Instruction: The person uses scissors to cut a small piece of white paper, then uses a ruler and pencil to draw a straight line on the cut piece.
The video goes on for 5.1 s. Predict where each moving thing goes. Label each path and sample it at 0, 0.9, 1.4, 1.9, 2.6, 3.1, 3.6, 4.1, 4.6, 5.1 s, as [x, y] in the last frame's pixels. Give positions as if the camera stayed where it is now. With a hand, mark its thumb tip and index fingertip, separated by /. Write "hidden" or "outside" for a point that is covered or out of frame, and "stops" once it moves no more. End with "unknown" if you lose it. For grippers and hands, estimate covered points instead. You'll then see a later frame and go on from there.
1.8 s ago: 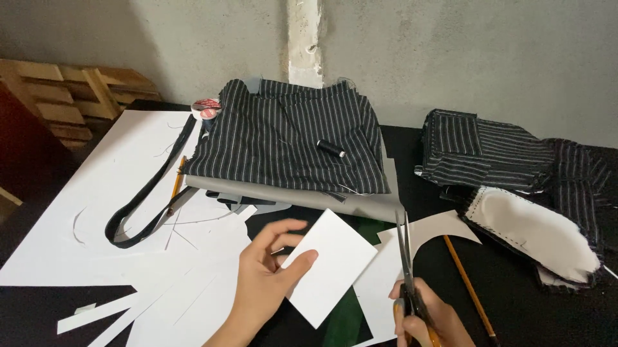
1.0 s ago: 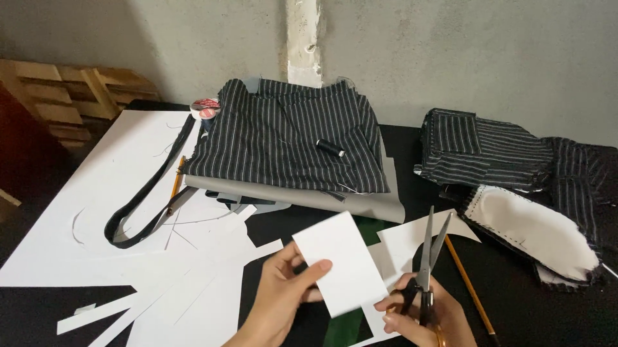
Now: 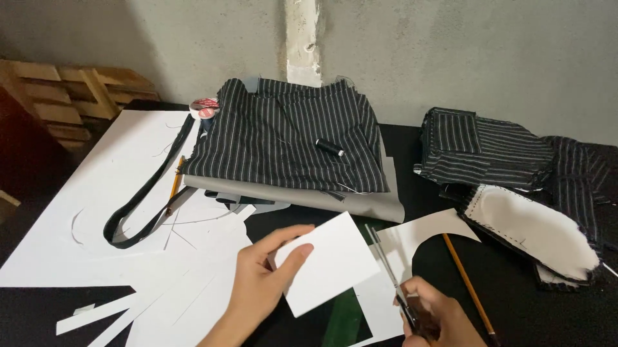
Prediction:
small white paper rectangle: [325, 264] [322, 266] [322, 264] [329, 275] [339, 286] [340, 288] [341, 290] [347, 314] [349, 270] [310, 225]
orange-handled scissors: [401, 297] [393, 305] [392, 304] [393, 304] [396, 302] [396, 304] [398, 303] [423, 291] [427, 284] [400, 289]
left hand: [308, 250]/[312, 230] [307, 252]/[310, 230] [307, 251]/[309, 229] [314, 259]/[318, 238] [325, 269]/[329, 248] [325, 270]/[330, 249] [328, 271]/[332, 252] [343, 291]/[352, 262] [340, 283]/[306, 226] [310, 253]/[312, 228]
right hand: [397, 335]/[395, 312] [388, 340]/[393, 321] [386, 336]/[397, 320] [386, 338]/[390, 315] [386, 337]/[395, 316] [389, 330]/[401, 316] [385, 326]/[404, 316] [383, 327]/[397, 299] [389, 308]/[398, 287] [391, 316]/[383, 303]

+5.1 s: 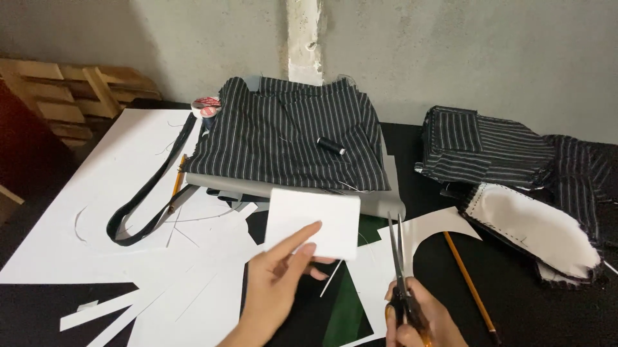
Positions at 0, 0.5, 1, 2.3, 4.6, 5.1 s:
small white paper rectangle: [312, 224] [312, 218] [287, 306] outside [342, 346] [343, 346]
orange-handled scissors: [402, 287] [399, 291] [412, 293] [448, 291] stops
long yellow pencil: [470, 283] [470, 283] [470, 283] [481, 261] hidden [434, 345]
green transparent ruler: [346, 299] [346, 299] [346, 299] [346, 299] [346, 299] [378, 319]
white paper scrap with curved cutout: [388, 258] [388, 258] [428, 248] [434, 257] stops
left hand: [312, 252]/[315, 226] [311, 256]/[308, 213] outside/[291, 299] outside outside outside/[357, 328]
right hand: [392, 314]/[385, 301] [379, 327]/[391, 277] [404, 311]/[412, 274] [482, 285]/[493, 267] unknown

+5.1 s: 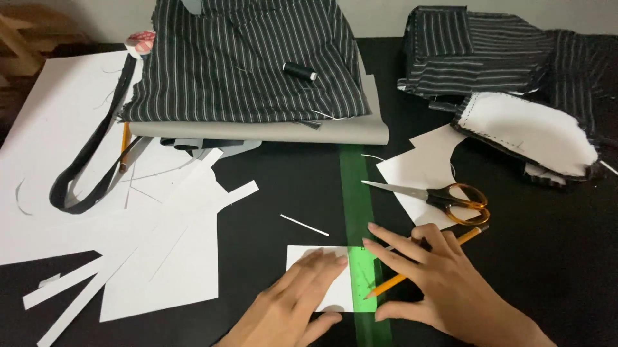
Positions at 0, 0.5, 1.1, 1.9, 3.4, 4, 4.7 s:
long yellow pencil: [425, 263] [424, 258] [443, 279] [439, 278] stops
green transparent ruler: [362, 246] [342, 235] [360, 242] [373, 242] [359, 246] stops
left hand: [340, 313]/[343, 259] [337, 309]/[340, 263] [367, 323]/[368, 271] [366, 334]/[366, 293] [308, 331]/[313, 296] [277, 306]/[275, 297] [367, 323]/[357, 238]
right hand: [375, 315]/[364, 243] [392, 282]/[381, 230] [419, 289]/[381, 254] [419, 279]/[381, 254] [418, 274]/[377, 255] [417, 276]/[382, 255] [413, 280]/[380, 255]

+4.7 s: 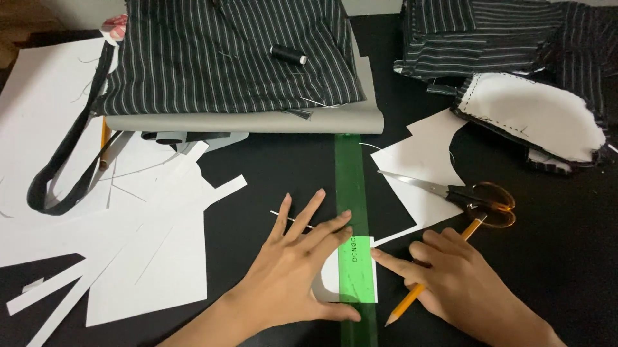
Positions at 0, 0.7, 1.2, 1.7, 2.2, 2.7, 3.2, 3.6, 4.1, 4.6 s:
long yellow pencil: [435, 271] [454, 255] [474, 251] [435, 275] [462, 219] [497, 219] [475, 240] [474, 245] [477, 262] [497, 265]
right hand: [410, 273]/[375, 249] [432, 258]/[392, 232] [439, 237]/[417, 213] [409, 277]/[375, 251] [472, 234]/[454, 181] [435, 220]/[435, 249] [393, 225]/[411, 251] [390, 227]/[401, 256] [390, 242]/[405, 273] [416, 255]/[421, 260]

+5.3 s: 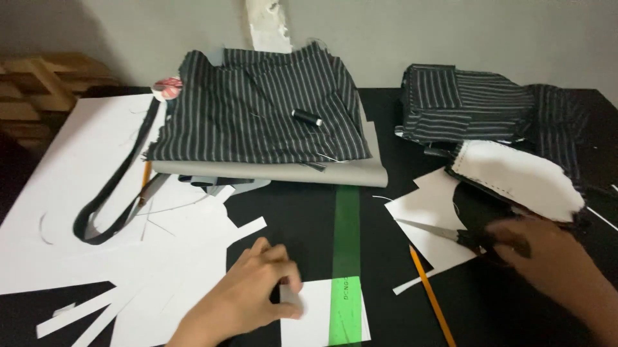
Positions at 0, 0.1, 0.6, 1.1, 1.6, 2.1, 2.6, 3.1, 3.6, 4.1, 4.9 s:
small white paper rectangle: [323, 312] [324, 313] [272, 261] [320, 243] [328, 244] [335, 248] [333, 248] [330, 249] [329, 256] [336, 264] [342, 270]
orange-handled scissors: [466, 238] [467, 239] [510, 218] [427, 271] [413, 291] stops
left hand: [303, 321]/[299, 294] [317, 338]/[315, 272] [260, 257]/[255, 256] [303, 251]/[298, 211] [313, 261]/[306, 221] [319, 266]/[314, 226] [318, 268]/[313, 228] [318, 269]/[313, 228] [321, 274]/[316, 232] [327, 279]/[324, 238] [332, 286]/[331, 248]
right hand: [500, 249]/[488, 229] [498, 259]/[491, 238] [512, 255]/[522, 231] [431, 271]/[421, 290] [418, 306]/[411, 319] [422, 312]/[410, 320] [425, 322]/[415, 312] [422, 322]/[414, 322] [414, 323]/[411, 320] [412, 320]/[410, 319] [414, 320]/[411, 314]

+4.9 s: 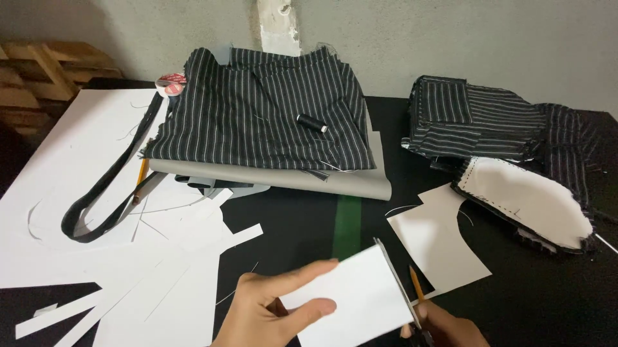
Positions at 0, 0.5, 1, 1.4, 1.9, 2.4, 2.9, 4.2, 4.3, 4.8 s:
small white paper rectangle: [348, 301] [333, 274] [306, 245] [318, 236] [328, 190] [326, 192] [328, 192] [330, 199] [331, 195] [331, 191]
orange-handled scissors: [411, 310] [437, 277] [460, 254] [467, 261] stops
left hand: [332, 306]/[332, 265] [318, 281]/[317, 239] [305, 251]/[293, 252] [313, 244]/[286, 261] [308, 196]/[309, 194] [305, 196]/[303, 209] [302, 195]/[309, 197] [310, 212]/[312, 205] [313, 225]/[316, 197] [304, 205]/[303, 209]
right hand: [413, 342]/[410, 335] [425, 313]/[430, 291] [476, 274]/[472, 248] [346, 244]/[342, 243] [348, 202]/[347, 193] [350, 200]/[343, 196] [354, 200]/[347, 190] [353, 205]/[346, 208] [355, 202]/[347, 204] [359, 200]/[351, 201]

